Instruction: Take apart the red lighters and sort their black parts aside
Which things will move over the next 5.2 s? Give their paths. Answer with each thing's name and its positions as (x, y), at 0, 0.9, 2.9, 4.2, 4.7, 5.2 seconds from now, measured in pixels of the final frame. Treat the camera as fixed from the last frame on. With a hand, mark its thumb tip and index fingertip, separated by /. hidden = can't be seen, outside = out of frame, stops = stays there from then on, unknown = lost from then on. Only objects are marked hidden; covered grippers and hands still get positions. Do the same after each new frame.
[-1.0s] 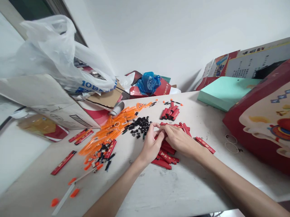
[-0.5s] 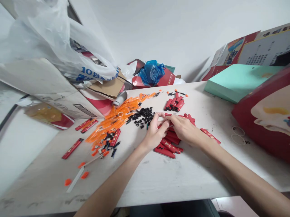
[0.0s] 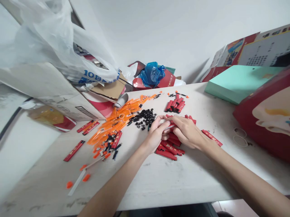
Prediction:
left hand: (172, 122)/(167, 121) (169, 127)/(173, 122) unknown
right hand: (175, 126)/(169, 128) (147, 110)/(156, 115) (193, 106)/(191, 109) (189, 112)/(184, 110) (188, 111)/(185, 109) (189, 110)/(187, 108)

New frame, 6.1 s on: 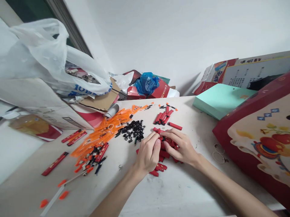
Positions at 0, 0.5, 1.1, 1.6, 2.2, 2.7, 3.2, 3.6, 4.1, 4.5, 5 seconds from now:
red lighter: (162, 139) (163, 143) (166, 143) (166, 143) (164, 138) hidden hidden hidden hidden hidden hidden
red lighter: (175, 126) (175, 126) (175, 126) (175, 126) (175, 126) (175, 126) (175, 126) (175, 126) (178, 126) (164, 137) (156, 142)
small black lighter part: hidden hidden hidden hidden (169, 134) (143, 127) hidden hidden hidden hidden hidden
left hand: (159, 139)/(162, 146) (162, 141)/(162, 149) (163, 143)/(165, 148) (163, 144)/(165, 149) (160, 137)/(164, 146) (164, 137)/(163, 134) (161, 137)/(162, 132) (163, 136)/(164, 134) (159, 135)/(161, 132) (161, 135)/(164, 129) (160, 132)/(162, 144)
right hand: (166, 143)/(160, 135) (165, 147)/(160, 142) (167, 147)/(164, 148) (169, 145)/(168, 149) (172, 134)/(165, 134) (142, 126)/(146, 130) unknown

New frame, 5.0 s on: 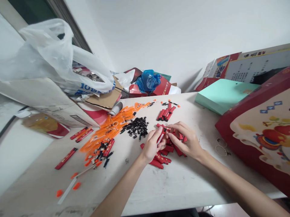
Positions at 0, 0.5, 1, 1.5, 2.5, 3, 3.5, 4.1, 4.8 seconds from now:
red lighter: (161, 136) (160, 131) (160, 132) (161, 132) (143, 135) stops
small black lighter part: hidden hidden hidden hidden (167, 131) (168, 132) (181, 152) (199, 179) hidden
left hand: (164, 127)/(166, 138) (169, 132)/(165, 143) (169, 135)/(166, 147) (170, 135)/(166, 146) (168, 133)/(168, 137) (167, 132)/(167, 137) (169, 135)/(169, 136) (168, 134)/(167, 131) (173, 139)/(171, 128)
right hand: (171, 135)/(166, 129) (171, 139)/(166, 135) (172, 140)/(168, 139) (174, 136)/(169, 137) (170, 131)/(168, 134) (170, 131)/(169, 135) (174, 125)/(174, 130) (203, 156)/(205, 150) (192, 164)/(201, 176)

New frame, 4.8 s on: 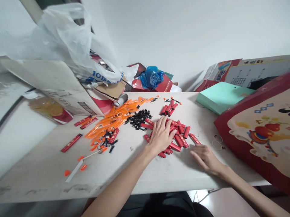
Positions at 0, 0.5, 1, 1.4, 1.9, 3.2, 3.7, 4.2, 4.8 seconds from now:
red lighter: hidden hidden hidden hidden hidden hidden (172, 104) (175, 120) (170, 121)
left hand: (176, 130)/(174, 121) (174, 133)/(175, 122) (176, 134)/(174, 124) (176, 134)/(174, 121) (178, 133)/(177, 122) (176, 131)/(174, 119) (176, 128)/(174, 120) (172, 122)/(172, 116) (173, 121)/(175, 124)
right hand: (192, 153)/(198, 163) (131, 115)/(139, 116) (138, 116)/(141, 113) (144, 127)/(146, 123) (147, 132)/(143, 125) (181, 114)/(179, 119) (177, 108)/(172, 108) (177, 123)/(176, 122) (173, 128)/(172, 130)

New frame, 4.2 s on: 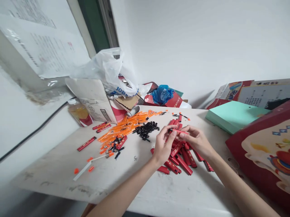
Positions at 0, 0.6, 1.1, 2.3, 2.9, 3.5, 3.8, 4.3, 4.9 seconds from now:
red lighter: (179, 131) (175, 132) (177, 134) (181, 139) (175, 138) (173, 137) hidden hidden hidden
small black lighter part: hidden hidden hidden hidden (180, 135) (185, 130) (177, 125) (146, 120) hidden
left hand: (176, 133)/(177, 128) (178, 132)/(180, 136) (177, 137)/(178, 133) (179, 143)/(179, 145) (180, 137)/(180, 143) (177, 135)/(178, 142) (177, 142)/(180, 139) (177, 142)/(178, 132) (178, 141)/(176, 132)
right hand: (181, 135)/(181, 134) (178, 140)/(177, 142) (181, 138)/(177, 130) (186, 141)/(183, 144) (182, 135)/(177, 136) (188, 129)/(184, 130) (178, 124)/(175, 124) (145, 127)/(147, 126) (173, 118)/(175, 116)

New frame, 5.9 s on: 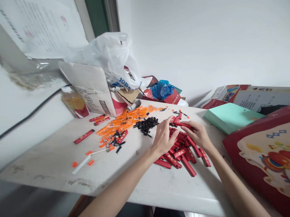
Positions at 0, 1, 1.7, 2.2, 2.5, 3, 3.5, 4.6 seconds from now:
red lighter: (181, 125) (179, 131) (177, 131) (179, 129) (180, 132) (179, 136) (179, 136) hidden
small black lighter part: (173, 125) (183, 130) hidden hidden hidden hidden hidden (200, 126)
left hand: (178, 131)/(175, 117) (180, 133)/(181, 133) (182, 131)/(181, 135) (182, 129)/(179, 136) (181, 132)/(176, 140) (180, 137)/(178, 140) (182, 136)/(176, 144) (177, 134)/(178, 132)
right hand: (183, 128)/(180, 124) (185, 132)/(180, 128) (186, 132)/(178, 128) (184, 135)/(179, 127) (184, 138)/(179, 132) (181, 140)/(178, 136) (184, 138)/(180, 141) (201, 118)/(200, 130)

